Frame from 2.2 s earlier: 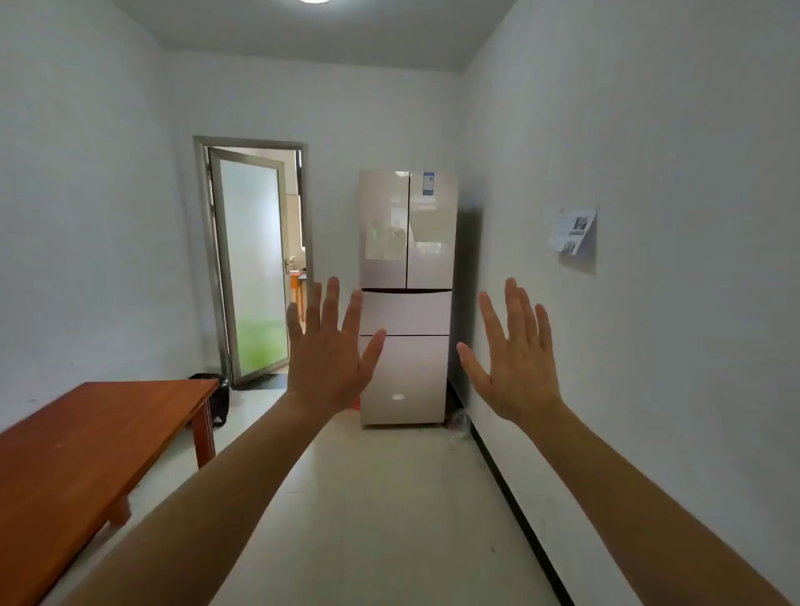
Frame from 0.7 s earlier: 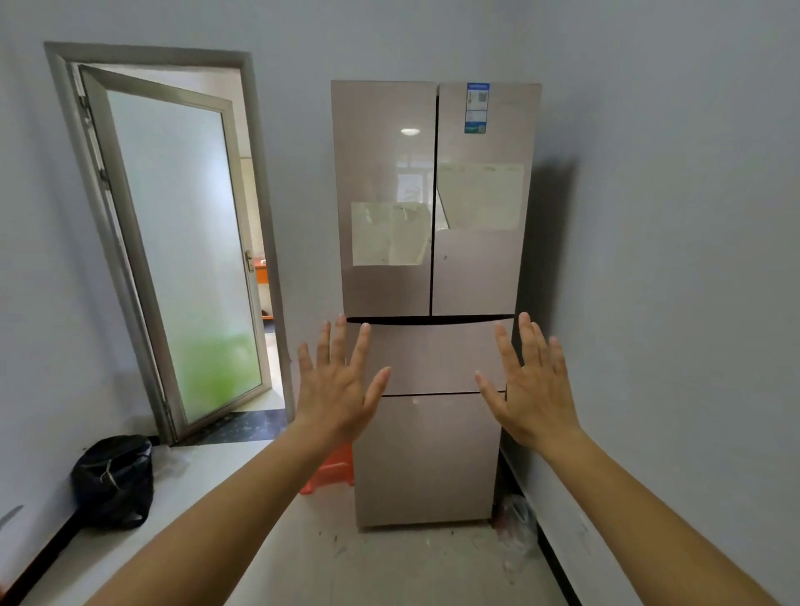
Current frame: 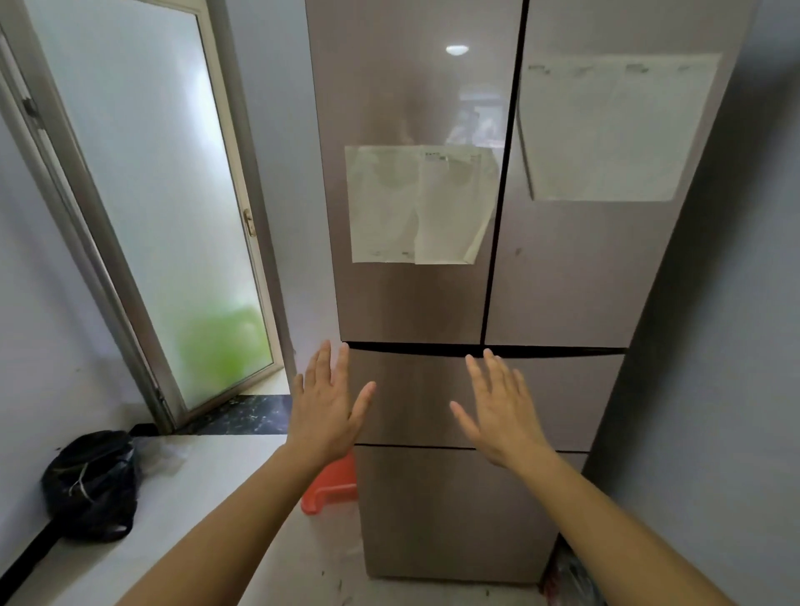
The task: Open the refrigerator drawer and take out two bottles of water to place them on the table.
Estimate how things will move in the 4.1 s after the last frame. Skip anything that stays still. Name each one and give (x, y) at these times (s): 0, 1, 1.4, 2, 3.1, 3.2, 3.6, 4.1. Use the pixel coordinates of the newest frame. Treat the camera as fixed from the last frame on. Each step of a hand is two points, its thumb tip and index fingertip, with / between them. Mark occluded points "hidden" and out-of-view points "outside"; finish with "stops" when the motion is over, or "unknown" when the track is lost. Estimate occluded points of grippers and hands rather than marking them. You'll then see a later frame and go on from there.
pinkish-beige refrigerator middle door: (472, 400) (487, 421) (482, 440) (625, 550) (725, 569) (729, 572) (696, 500) (696, 500)
left hand: (371, 380)/(343, 343) (360, 352)/(350, 358) (343, 365)/(354, 409) (643, 492)/(660, 470) (583, 468)/(580, 425) (527, 452)/(521, 411) (430, 415)/(416, 390) (424, 358)/(433, 366)
right hand: (453, 400)/(473, 352) (414, 381)/(431, 361) (448, 428)/(456, 407) (754, 593)/(732, 576) (702, 542)/(727, 500) (625, 497)/(642, 459) (487, 427)/(499, 411) (484, 372)/(482, 373)

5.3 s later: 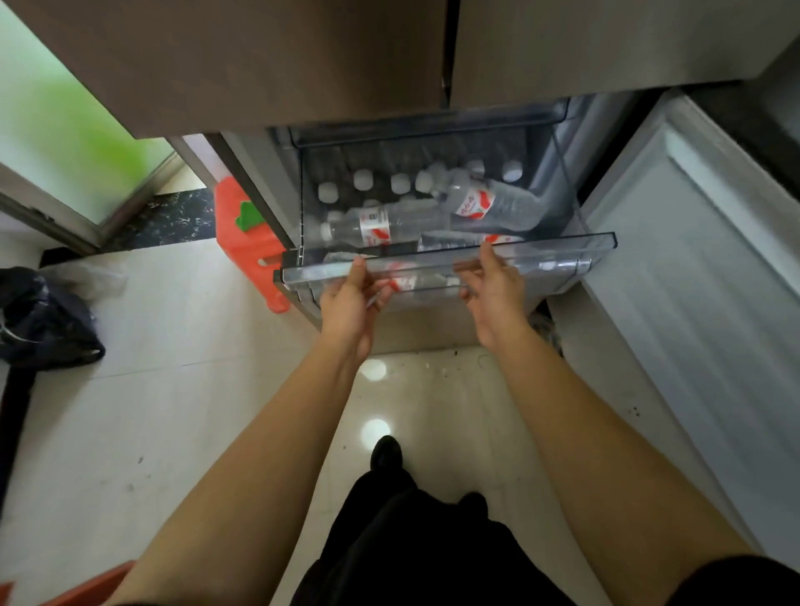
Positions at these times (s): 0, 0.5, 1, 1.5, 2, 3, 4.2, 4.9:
water bottle with red label: (381, 225) (381, 225) (381, 225) (384, 232) (374, 227) (359, 202) hidden hidden
water bottle with red label: (481, 200) (481, 200) (481, 200) (480, 210) (478, 219) (491, 179) hidden hidden
left hand: (363, 263)/(376, 270) (359, 274)/(360, 314) (370, 260)/(358, 239) (363, 255)/(363, 215) (365, 246)/(360, 214) (389, 212)/(336, 179) unknown
right hand: (482, 248)/(468, 258) (486, 260)/(473, 286) (466, 234)/(484, 217) (466, 241)/(471, 179) (462, 236)/(477, 202) (467, 188)/(521, 148) unknown

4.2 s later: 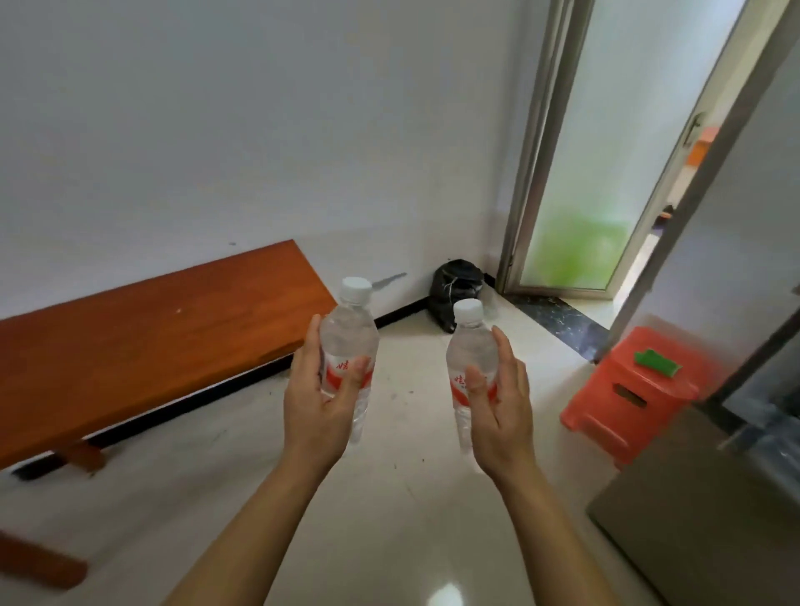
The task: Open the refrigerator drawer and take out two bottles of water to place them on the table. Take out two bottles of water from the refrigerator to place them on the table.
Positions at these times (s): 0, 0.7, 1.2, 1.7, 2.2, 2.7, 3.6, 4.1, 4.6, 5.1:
water bottle with red label: (348, 360) outside outside (32, 249) (57, 259) (53, 252) (9, 211) hidden hidden hidden
water bottle with red label: (472, 375) (100, 299) (64, 227) (74, 237) (74, 250) (67, 243) (31, 209) hidden hidden hidden
left hand: (362, 359)/(316, 311) (16, 315)/outside (5, 237)/outside (50, 256)/(32, 246) (71, 268)/(61, 257) (63, 259)/(55, 250) (160, 184)/(147, 155) (353, 234)/(360, 190) (591, 327)/(614, 276) outside
right hand: (476, 367)/(495, 325) (114, 292)/(131, 265) (63, 230)/(86, 207) (78, 247)/(99, 234) (85, 260)/(94, 247) (88, 255)/(90, 231) (194, 190)/(215, 168) (393, 268)/(436, 235) (646, 394)/(760, 394) outside

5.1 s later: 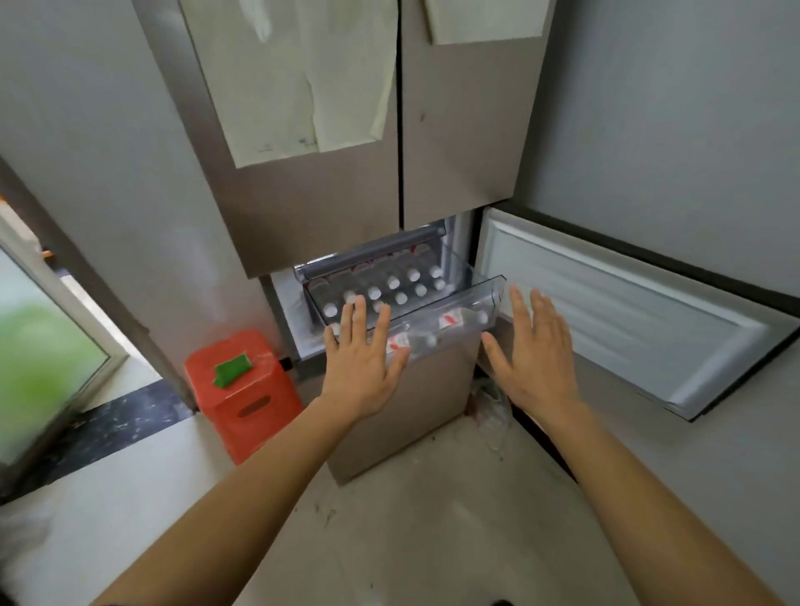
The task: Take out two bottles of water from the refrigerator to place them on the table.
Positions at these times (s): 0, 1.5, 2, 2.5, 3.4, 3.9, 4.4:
water bottle with red label: (398, 346) (395, 341) (390, 314) (376, 294) (367, 296) (382, 252) (358, 380)
water bottle with red label: (450, 321) hidden (440, 295) (429, 305) (422, 280) (420, 254) (372, 330)
left hand: (406, 345)/(384, 303) (400, 344)/(397, 343) (400, 327)/(380, 316) (387, 307)/(366, 290) (383, 306)/(351, 294) (388, 268)/(352, 240) (332, 389)/(251, 380)

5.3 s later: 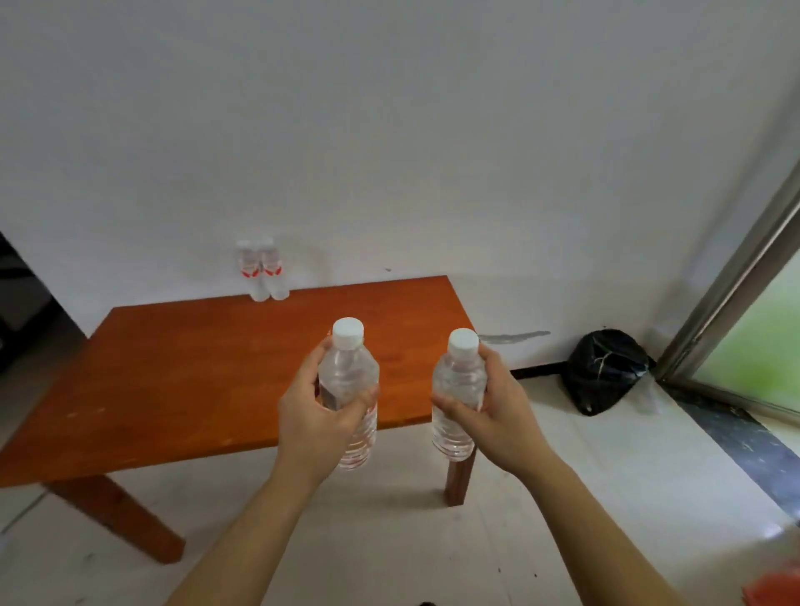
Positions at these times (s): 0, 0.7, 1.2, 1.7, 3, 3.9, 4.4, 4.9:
water bottle with red label: (349, 395) (264, 256) (231, 268) (229, 265) (228, 209) hidden hidden hidden
water bottle with red label: (459, 395) (334, 255) (300, 272) (285, 257) hidden hidden hidden hidden
left hand: (377, 389)/(337, 337) (278, 247)/(255, 226) (239, 262)/(228, 250) (232, 263)/(224, 251) (407, 181)/(408, 150) outside unknown
right hand: (434, 395)/(459, 347) (318, 251)/(335, 234) (296, 278)/(302, 263) (284, 262)/(292, 245) (446, 205)/(482, 175) outside unknown

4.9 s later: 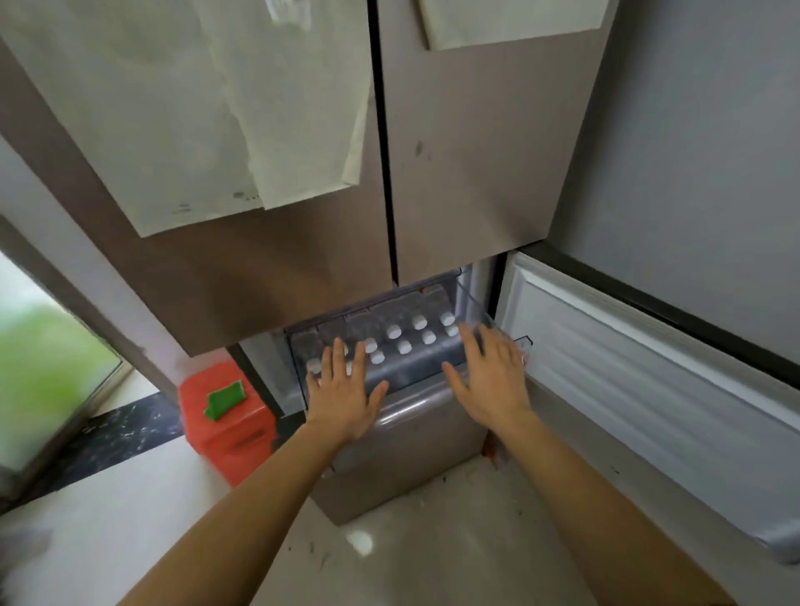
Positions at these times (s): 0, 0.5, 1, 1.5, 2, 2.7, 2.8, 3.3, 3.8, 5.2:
water bottle with red label: (362, 332) (362, 332) (365, 336) (366, 337) (360, 333) (376, 361) (372, 359) (327, 349) outside hidden
water bottle with red label: (388, 319) (388, 319) (393, 325) (394, 324) (413, 314) (420, 349) (418, 348) (384, 325) (216, 468) hidden
left hand: (385, 380)/(359, 341) (367, 358)/(344, 340) (364, 340)/(367, 340) (379, 342)/(360, 353) (369, 340)/(341, 340) (398, 371)/(369, 343) (392, 373)/(362, 344) (350, 353)/(303, 323) outside unknown
right hand: (447, 362)/(465, 323) (404, 339)/(413, 316) (398, 331)/(401, 336) (390, 338)/(395, 345) (418, 307)/(425, 319) (414, 373)/(414, 333) (415, 369)/(416, 326) (379, 348)/(377, 302) (196, 494)/(152, 404) unknown

